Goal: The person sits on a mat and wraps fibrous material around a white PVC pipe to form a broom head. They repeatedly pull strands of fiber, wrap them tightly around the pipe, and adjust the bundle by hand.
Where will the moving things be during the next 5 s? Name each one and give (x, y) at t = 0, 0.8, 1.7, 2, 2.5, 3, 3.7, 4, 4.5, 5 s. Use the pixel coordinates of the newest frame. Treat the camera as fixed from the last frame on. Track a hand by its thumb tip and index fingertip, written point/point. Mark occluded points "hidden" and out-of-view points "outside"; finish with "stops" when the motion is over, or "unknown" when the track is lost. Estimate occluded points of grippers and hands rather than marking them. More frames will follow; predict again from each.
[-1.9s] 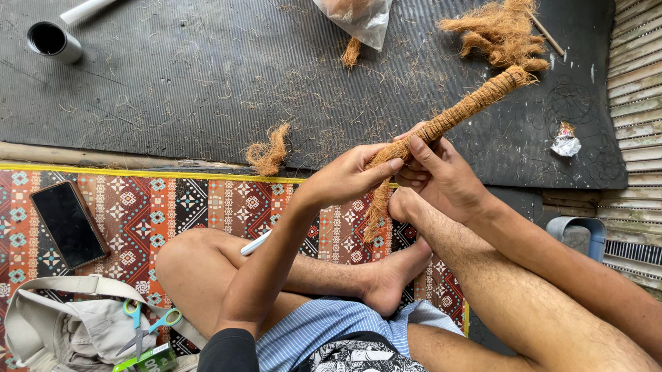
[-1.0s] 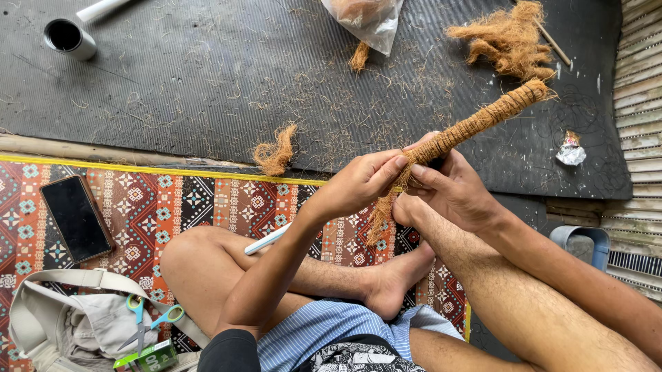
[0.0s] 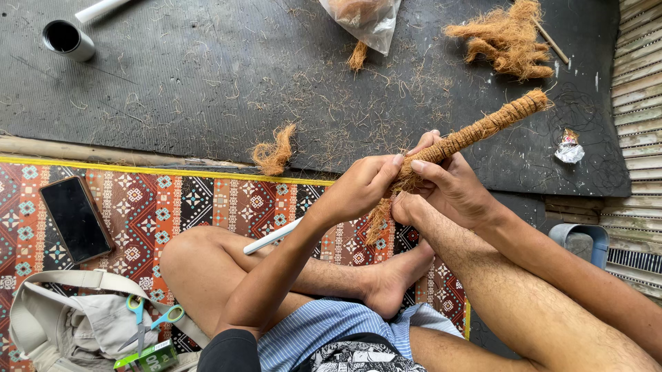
white PVC pipe wrapped in coconut fiber: (405, 168) (404, 171) (401, 174) (401, 172) (401, 162) (386, 161) (391, 215) (406, 231) (425, 274) (425, 302)
cardboard spool of black thread: hidden hidden hidden hidden (435, 158) (433, 178) (412, 185) (423, 173) (457, 209) (438, 228)
left hand: (399, 159)/(405, 174) (410, 190)/(406, 181) (411, 181)/(408, 179) (409, 171)/(416, 167) (397, 163)/(409, 165) (399, 162)/(393, 164) (421, 225)/(417, 214) (434, 249)/(409, 232) (446, 288)/(421, 259) (418, 300)/(410, 285)
right hand: (415, 164)/(417, 154) (411, 175)/(416, 157) (413, 165)/(418, 159) (415, 159)/(416, 155) (464, 139)/(430, 146) (409, 183)/(420, 186) (407, 207)/(406, 193) (420, 192)/(424, 188) (429, 223)/(453, 218) (414, 249)/(435, 243)

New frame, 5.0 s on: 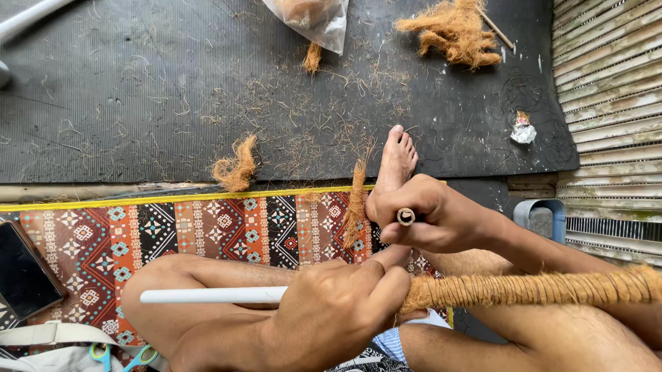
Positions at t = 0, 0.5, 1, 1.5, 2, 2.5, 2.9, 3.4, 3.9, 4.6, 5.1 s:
white PVC pipe wrapped in coconut fiber: (403, 293) (351, 155) (327, 165) (366, 152) (342, 178) (333, 260) (385, 310) (418, 321) (439, 243) (383, 134) (368, 202)
cardboard spool of black thread: (407, 216) (403, 140) (407, 183) (358, 186) (353, 197) (425, 243) (459, 283) (460, 260) (391, 188) (408, 160) (438, 189)
left hand: (396, 292)/(387, 278) (325, 194)/(350, 212) (315, 174)/(347, 207) (360, 170)/(353, 155) (354, 191)/(341, 175) (395, 255)/(361, 255) (445, 306)/(413, 293) (452, 324)/(430, 309) (447, 257)/(418, 244) (399, 129)/(389, 135) (394, 203)/(376, 198)
right hand: (385, 241)/(407, 232) (385, 155)/(385, 177) (377, 181)/(394, 177) (365, 197)/(373, 182) (360, 212)/(366, 195) (406, 264)/(424, 253) (446, 315)/(454, 293) (455, 287)/(444, 276) (382, 207)/(403, 205) (411, 166)/(426, 160) (430, 207)/(438, 195)

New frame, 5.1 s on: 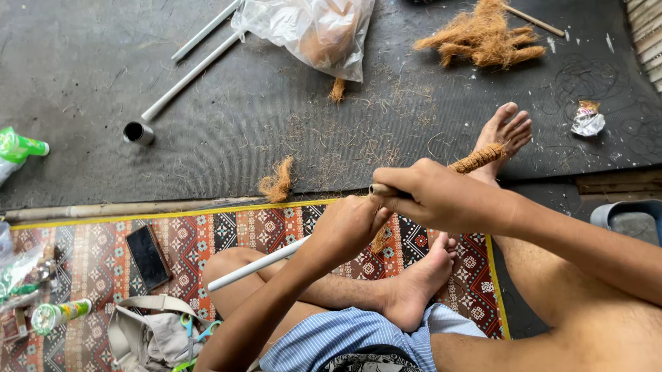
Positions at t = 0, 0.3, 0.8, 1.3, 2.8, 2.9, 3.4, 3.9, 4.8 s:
white PVC pipe wrapped in coconut fiber: (367, 212) (371, 226) (374, 257) (382, 209) (360, 168) (366, 173) (354, 222) (356, 253) (392, 229)
cardboard spool of black thread: (385, 190) (389, 198) (396, 213) (379, 169) (376, 176) (377, 181) (385, 195) (388, 208) (392, 175)
left hand: (388, 212)/(377, 209) (405, 226)/(388, 222) (405, 265)/(390, 253) (388, 221)/(387, 228) (373, 177)/(375, 168) (374, 183)/(370, 173) (384, 225)/(374, 223) (394, 254)/(394, 240) (391, 249)/(382, 222)
right hand: (378, 205)/(388, 195) (381, 211)/(396, 204) (400, 230)/(399, 223) (377, 193)/(382, 195) (375, 186)/(378, 176) (376, 191)/(379, 178) (378, 206)/(387, 197) (389, 223)/(391, 216) (373, 185)/(390, 196)

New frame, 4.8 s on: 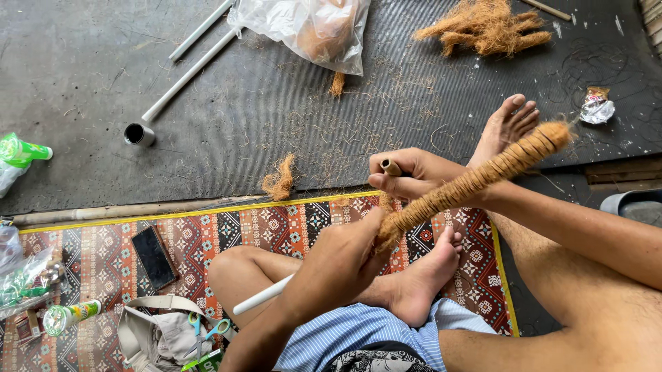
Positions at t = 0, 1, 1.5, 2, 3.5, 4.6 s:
white PVC pipe wrapped in coconut fiber: (393, 225) (371, 173) (368, 227) (365, 249) (375, 172) (413, 254)
cardboard spool of black thread: (392, 168) (369, 199) (385, 200) (387, 202) (381, 185) (398, 210)
left hand: (392, 246)/(383, 218) (373, 179)/(373, 172) (397, 229)/(390, 226) (395, 247)/(391, 239) (386, 182)/(384, 174) (404, 259)/(395, 254)
right hand: (373, 180)/(391, 191) (379, 204)/(378, 194) (380, 213)/(385, 199) (389, 218)/(385, 206) (385, 193)/(387, 179) (400, 236)/(408, 218)

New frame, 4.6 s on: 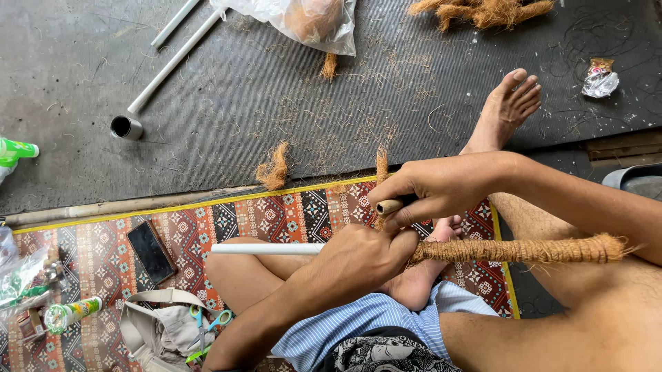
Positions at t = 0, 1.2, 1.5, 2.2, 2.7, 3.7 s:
white PVC pipe wrapped in coconut fiber: (409, 250) (393, 162) (396, 158) (392, 211) (370, 221) (413, 170)
cardboard spool of black thread: (393, 206) (413, 120) (418, 125) hidden hidden hidden
left hand: (399, 255)/(390, 250) (377, 148)/(405, 166) (373, 144)/(410, 159) (341, 189)/(364, 179) (354, 218)/(385, 199) (281, 196)/(265, 179)
right hand: (395, 233)/(403, 214) (386, 137)/(384, 143) (395, 142)/(391, 144) (381, 226)/(387, 216) (377, 245)/(369, 251) (422, 187)/(412, 185)

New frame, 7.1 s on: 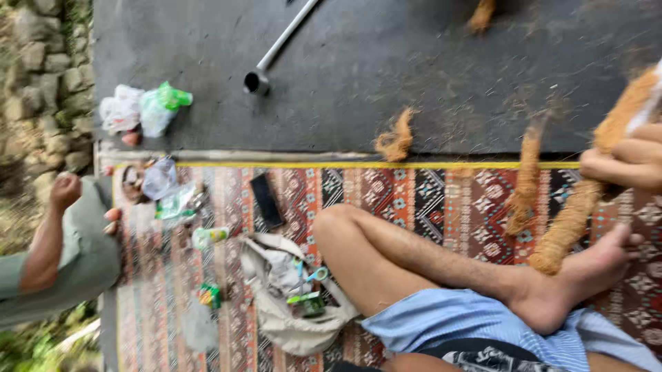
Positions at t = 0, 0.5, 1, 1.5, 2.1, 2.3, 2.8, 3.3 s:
white PVC pipe wrapped in coconut fiber: hidden (545, 140) (533, 142) (505, 153) (497, 155) stops
small tuft of coconut fiber: (481, 14) (481, 14) (454, 38) (367, 205) (370, 203) (383, 195) (368, 198) (372, 195)
left hand: outside (442, 62)/(440, 52) (461, 75)/(452, 64) (471, 163)/(456, 148) (476, 178)/(479, 152) (478, 168)/(487, 158) (476, 172)/(480, 162) (475, 172)/(481, 165)

